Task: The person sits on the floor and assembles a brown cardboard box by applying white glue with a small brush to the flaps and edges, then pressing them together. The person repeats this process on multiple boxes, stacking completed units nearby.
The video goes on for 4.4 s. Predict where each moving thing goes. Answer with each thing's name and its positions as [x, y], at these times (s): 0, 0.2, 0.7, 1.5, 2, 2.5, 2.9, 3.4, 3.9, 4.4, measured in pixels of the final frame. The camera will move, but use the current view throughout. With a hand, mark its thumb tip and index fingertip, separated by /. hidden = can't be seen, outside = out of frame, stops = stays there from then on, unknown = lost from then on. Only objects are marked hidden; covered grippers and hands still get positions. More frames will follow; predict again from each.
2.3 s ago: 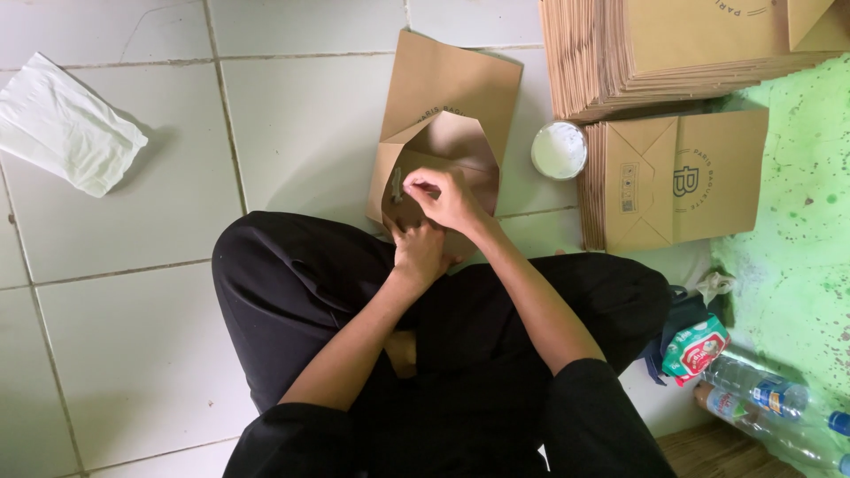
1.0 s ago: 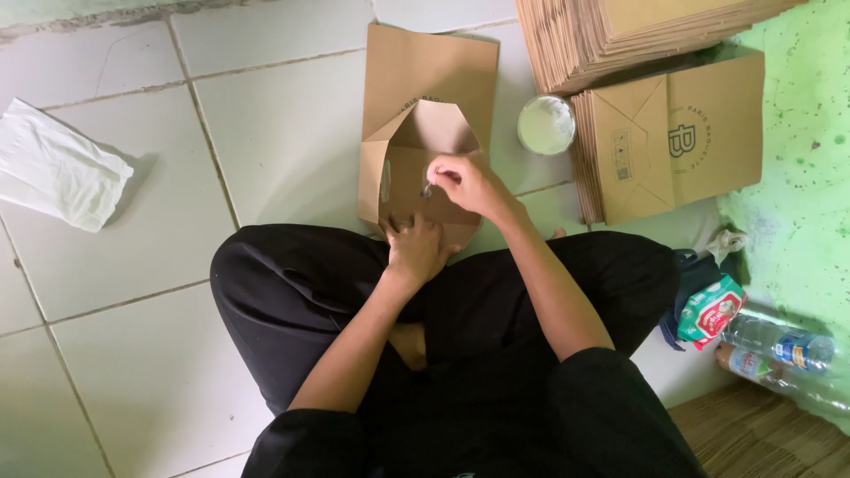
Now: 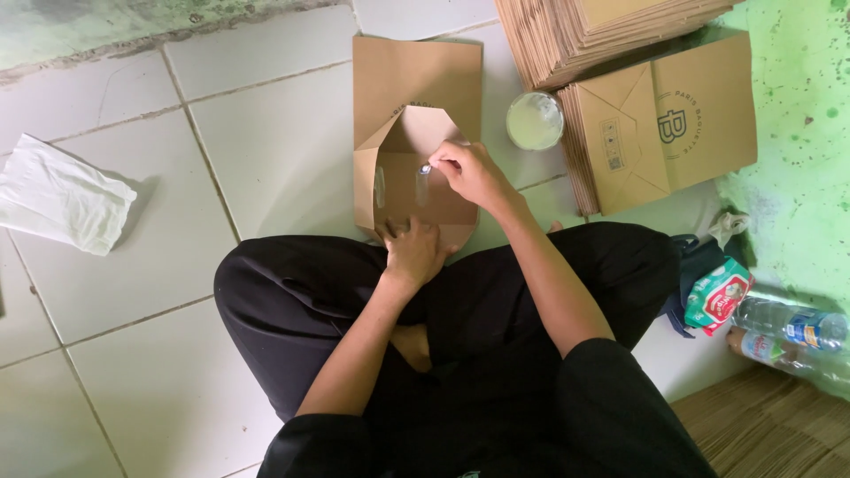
small glue brush: [429, 166] [425, 195] [430, 194] [382, 177] [385, 170] [464, 187] [462, 201] [465, 200] [461, 190] [543, 123]
left hand: [453, 250]/[432, 236] [455, 249]/[431, 237] [456, 249]/[433, 237] [458, 249]/[433, 230] [460, 252]/[434, 231] [469, 241]/[426, 233] stops
right hand: [436, 165]/[437, 167] [430, 193]/[431, 193] [435, 190]/[436, 188] [391, 178]/[393, 180] [397, 166]/[396, 163] [467, 187]/[472, 185] [464, 202]/[472, 203] [469, 194]/[478, 201] [465, 187]/[468, 188] [549, 117]/[554, 111]

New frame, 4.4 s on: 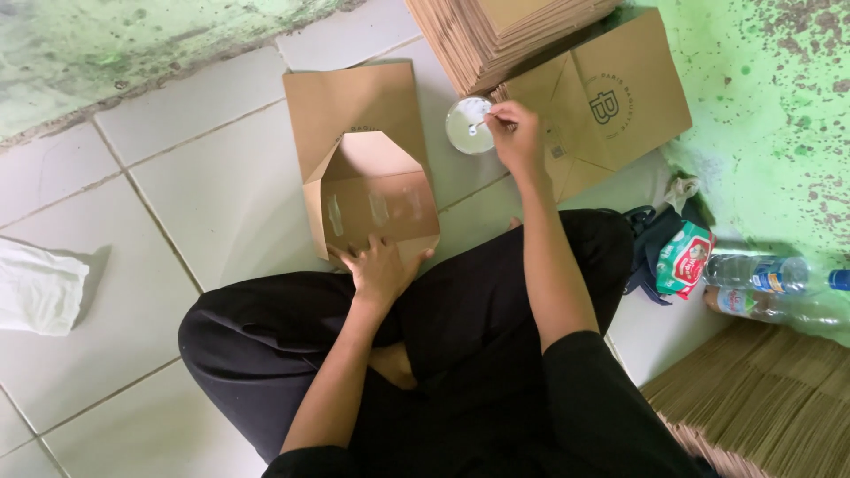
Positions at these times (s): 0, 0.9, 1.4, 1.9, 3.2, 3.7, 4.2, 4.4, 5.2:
small glue brush: [481, 123] [497, 116] [428, 173] [416, 196] [394, 193] [380, 197] [390, 183] [413, 188] [434, 138]
right hand: [485, 117]/[488, 111] [513, 106]/[525, 95] [439, 156]/[446, 140] [421, 193]/[420, 193] [404, 191]/[404, 192] [381, 193]/[383, 197] [394, 183]/[395, 185] [415, 184]/[418, 189] [450, 132]/[450, 129]

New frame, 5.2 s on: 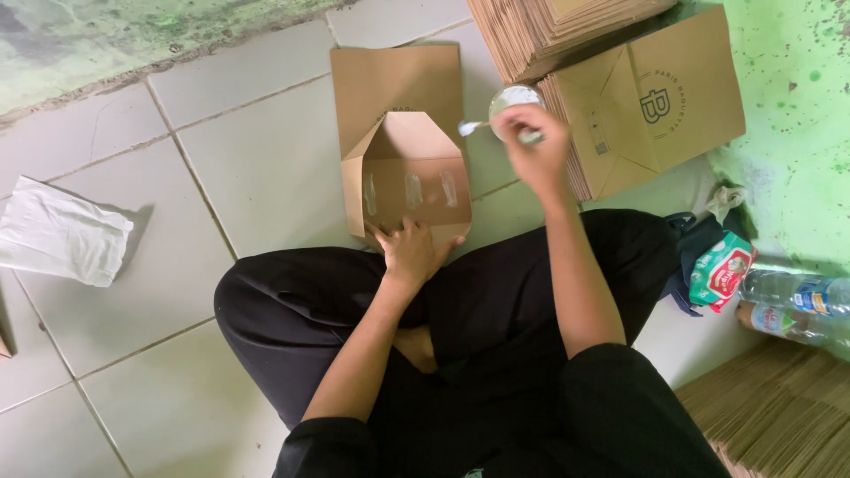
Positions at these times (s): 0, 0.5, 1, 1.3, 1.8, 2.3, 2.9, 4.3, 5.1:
small glue brush: [479, 125] [452, 135] [375, 184] [376, 192] [394, 178] [448, 179] [444, 180] [512, 130] [512, 130]
right hand: [496, 120]/[496, 117] [459, 129]/[469, 123] [380, 185]/[381, 188] [377, 192]/[377, 191] [400, 165]/[400, 162] [450, 180]/[456, 183] [447, 175]/[447, 174] [434, 175]/[420, 155] [435, 212]/[399, 163]

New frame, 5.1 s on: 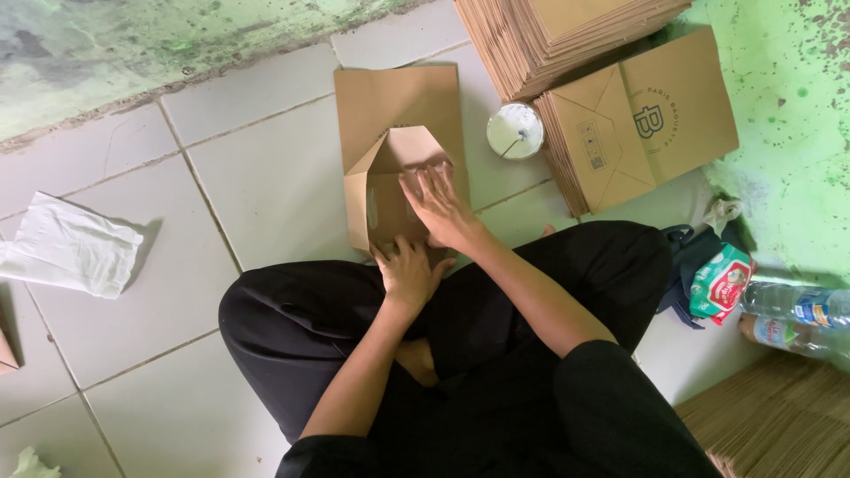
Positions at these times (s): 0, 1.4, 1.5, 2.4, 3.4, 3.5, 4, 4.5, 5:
left hand: [452, 262]/[415, 246] [416, 210]/[406, 212] [358, 206]/[366, 195] [392, 227]/[378, 192] [392, 222]/[377, 186] [393, 222]/[377, 186] [379, 227]/[365, 179] [370, 218]/[368, 177] [380, 244]/[382, 204]
right hand: [436, 226]/[401, 178] [429, 187]/[417, 144] [462, 157]/[455, 141] [450, 189]/[427, 158] [456, 235]/[447, 209] [456, 238]/[447, 207] [426, 198]/[400, 167] [392, 229]/[372, 208] [470, 178]/[461, 153]

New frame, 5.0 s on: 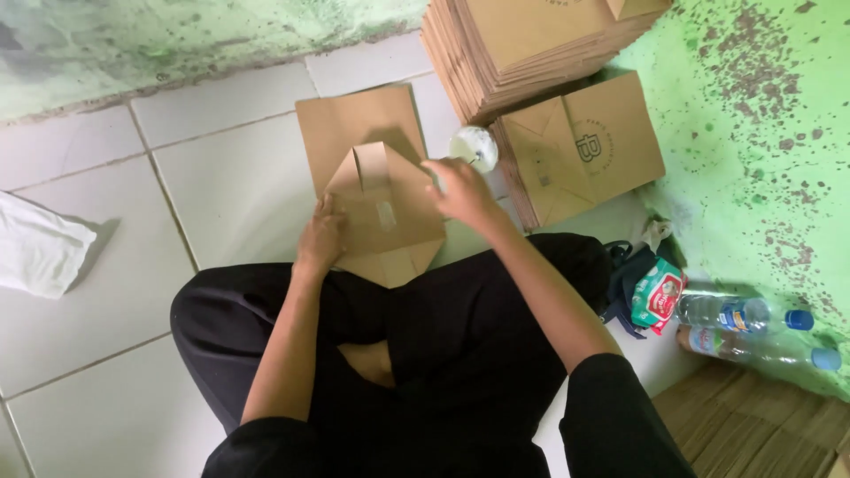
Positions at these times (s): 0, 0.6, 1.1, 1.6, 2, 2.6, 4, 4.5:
brown paper bag with folding base flaps: [372, 183] [373, 182] [377, 184] [377, 184] [377, 184] [377, 185] [391, 195] [391, 195]
small glue brush: [473, 159] [482, 144] [474, 148] [487, 141] [488, 146] [486, 149] [358, 192] [379, 168]
left hand: [342, 252]/[344, 213] [348, 220]/[340, 182] [351, 225]/[344, 182] [349, 225]/[343, 184] [350, 226]/[343, 184] [351, 228]/[340, 185] [352, 221]/[352, 194] [352, 224]/[347, 192]
right hand: [428, 189]/[420, 164] [481, 133]/[483, 132] [478, 140]/[481, 135] [486, 134]/[496, 135] [491, 141]/[493, 137] [495, 143]/[490, 135] [368, 183]/[366, 173] [388, 166]/[384, 154]

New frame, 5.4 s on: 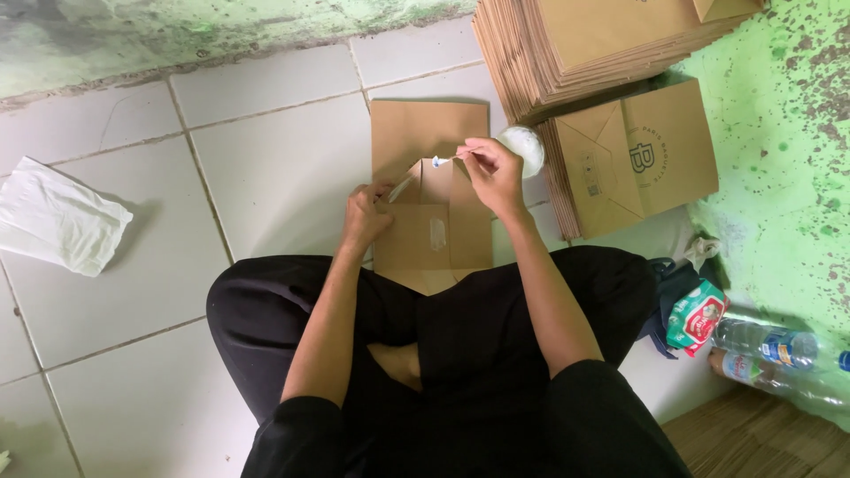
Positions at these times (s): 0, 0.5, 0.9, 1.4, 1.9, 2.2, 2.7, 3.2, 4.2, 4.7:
small glue brush: [452, 158] [453, 166] [443, 165] [472, 172] [482, 191] [466, 167] [474, 176] [456, 163] [405, 184] [468, 142]
left hand: [387, 217]/[389, 191] [389, 219]/[392, 186] [390, 215]/[392, 186] [399, 222]/[392, 186] [401, 224]/[393, 187] [401, 225]/[394, 188] [401, 224]/[393, 187] [402, 223]/[394, 187] [401, 224]/[387, 180] [407, 234]/[389, 184]
right hand: [466, 155]/[466, 145] [461, 160]/[456, 153] [450, 160]/[444, 154] [483, 165]/[482, 156] [488, 177]/[483, 171] [477, 163]/[473, 154] [482, 167]/[479, 160] [463, 159]/[457, 153] [416, 181]/[408, 175] [487, 138]/[490, 130]

